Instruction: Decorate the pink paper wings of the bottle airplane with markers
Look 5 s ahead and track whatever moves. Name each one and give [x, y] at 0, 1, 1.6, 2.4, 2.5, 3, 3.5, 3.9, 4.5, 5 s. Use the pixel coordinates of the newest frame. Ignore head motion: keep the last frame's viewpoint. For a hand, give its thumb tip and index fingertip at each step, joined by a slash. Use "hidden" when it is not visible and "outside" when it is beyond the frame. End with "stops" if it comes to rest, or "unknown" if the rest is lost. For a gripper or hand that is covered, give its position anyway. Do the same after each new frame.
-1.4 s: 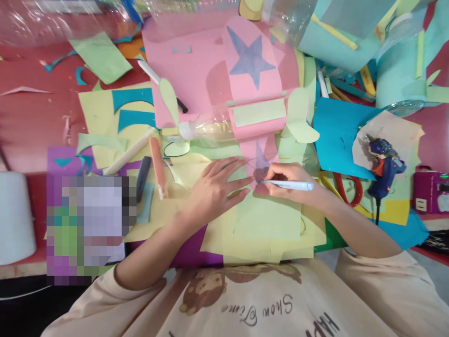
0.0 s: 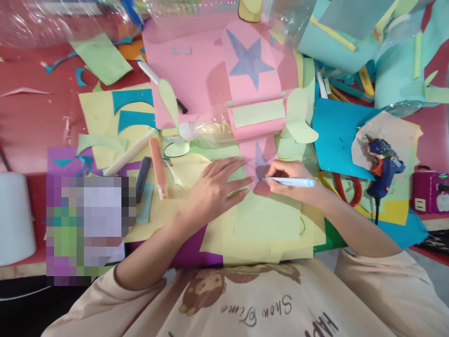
light blue marker: [291, 182] [293, 177] [294, 166] [291, 164] [290, 164] [292, 162] [295, 161] [292, 161] [294, 162] [300, 156]
right hand: [266, 183]/[274, 184] [267, 177]/[272, 177] [261, 168]/[279, 175] [264, 167]/[282, 173] [264, 168]/[282, 173] [265, 166]/[283, 172] [266, 165]/[284, 171] [267, 168]/[286, 171] [266, 166]/[284, 172] [272, 157]/[284, 170]

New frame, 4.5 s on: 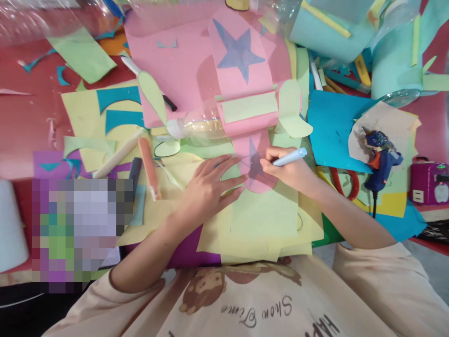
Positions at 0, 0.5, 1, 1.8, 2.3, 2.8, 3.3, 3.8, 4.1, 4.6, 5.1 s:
right hand: [261, 163]/[279, 168] [266, 154]/[279, 167] [261, 164]/[266, 169] [262, 167]/[269, 172] [262, 166]/[270, 173] [263, 165]/[270, 173] [263, 165]/[271, 172] [265, 163]/[271, 170] [265, 168]/[273, 175] [263, 168]/[274, 174] [260, 169]/[271, 176]

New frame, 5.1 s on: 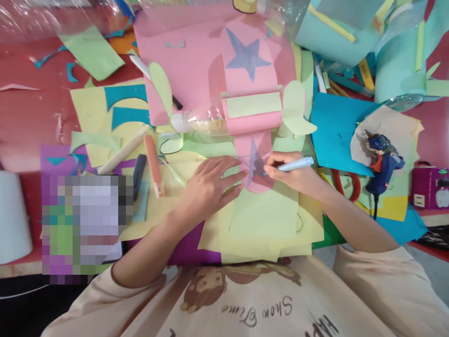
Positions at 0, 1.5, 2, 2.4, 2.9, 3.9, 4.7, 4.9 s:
left hand: [240, 183]/[247, 173] [240, 182]/[246, 173] [239, 182]/[247, 173] [239, 183]/[246, 174] [240, 184]/[245, 175] [247, 195]/[252, 185] stops
right hand: [263, 169]/[273, 176] [268, 172]/[278, 178] [269, 172]/[282, 178] [271, 173]/[285, 176] [277, 150]/[265, 160] [265, 168]/[273, 171] [269, 178]/[277, 181] [267, 177]/[275, 180]

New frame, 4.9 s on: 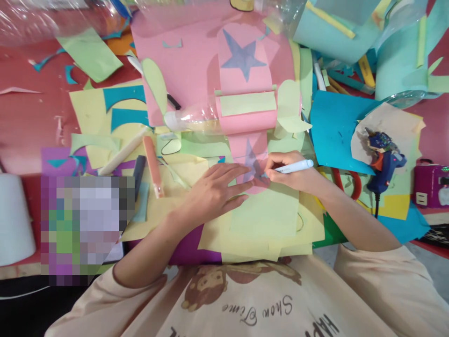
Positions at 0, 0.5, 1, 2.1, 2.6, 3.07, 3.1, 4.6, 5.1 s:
right hand: [267, 176]/[274, 179] [268, 175]/[276, 179] [268, 174]/[278, 178] [268, 174]/[278, 178] [265, 168]/[273, 174] [268, 171]/[276, 178] [268, 168]/[276, 175] [262, 174]/[264, 174] [263, 172]/[263, 174]

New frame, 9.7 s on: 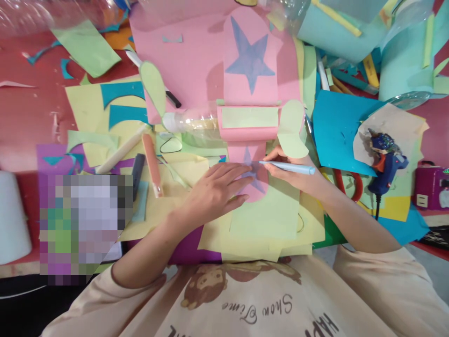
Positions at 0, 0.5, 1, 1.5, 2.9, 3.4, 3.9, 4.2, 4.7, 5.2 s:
light blue marker: [288, 167] [291, 168] [290, 167] [294, 167] [293, 166] [294, 166] [295, 163] [298, 161] [281, 172] [281, 172]
bottle airplane with pink paper wings: [240, 122] [240, 122] [240, 122] [240, 122] [240, 122] [240, 122] [244, 125] [245, 125] [252, 128] [252, 128]
light green paper sheet: [266, 203] [266, 203] [266, 203] [266, 203] [266, 203] [266, 203] [270, 206] [272, 205] [280, 207] [280, 207]
right hand: [266, 168]/[265, 167] [266, 171]/[269, 171] [267, 168]/[267, 169] [269, 168]/[271, 168] [268, 166]/[269, 166] [269, 165]/[270, 166] [268, 159]/[268, 156] [273, 155]/[274, 155] [261, 175]/[259, 173] [261, 174]/[257, 172]

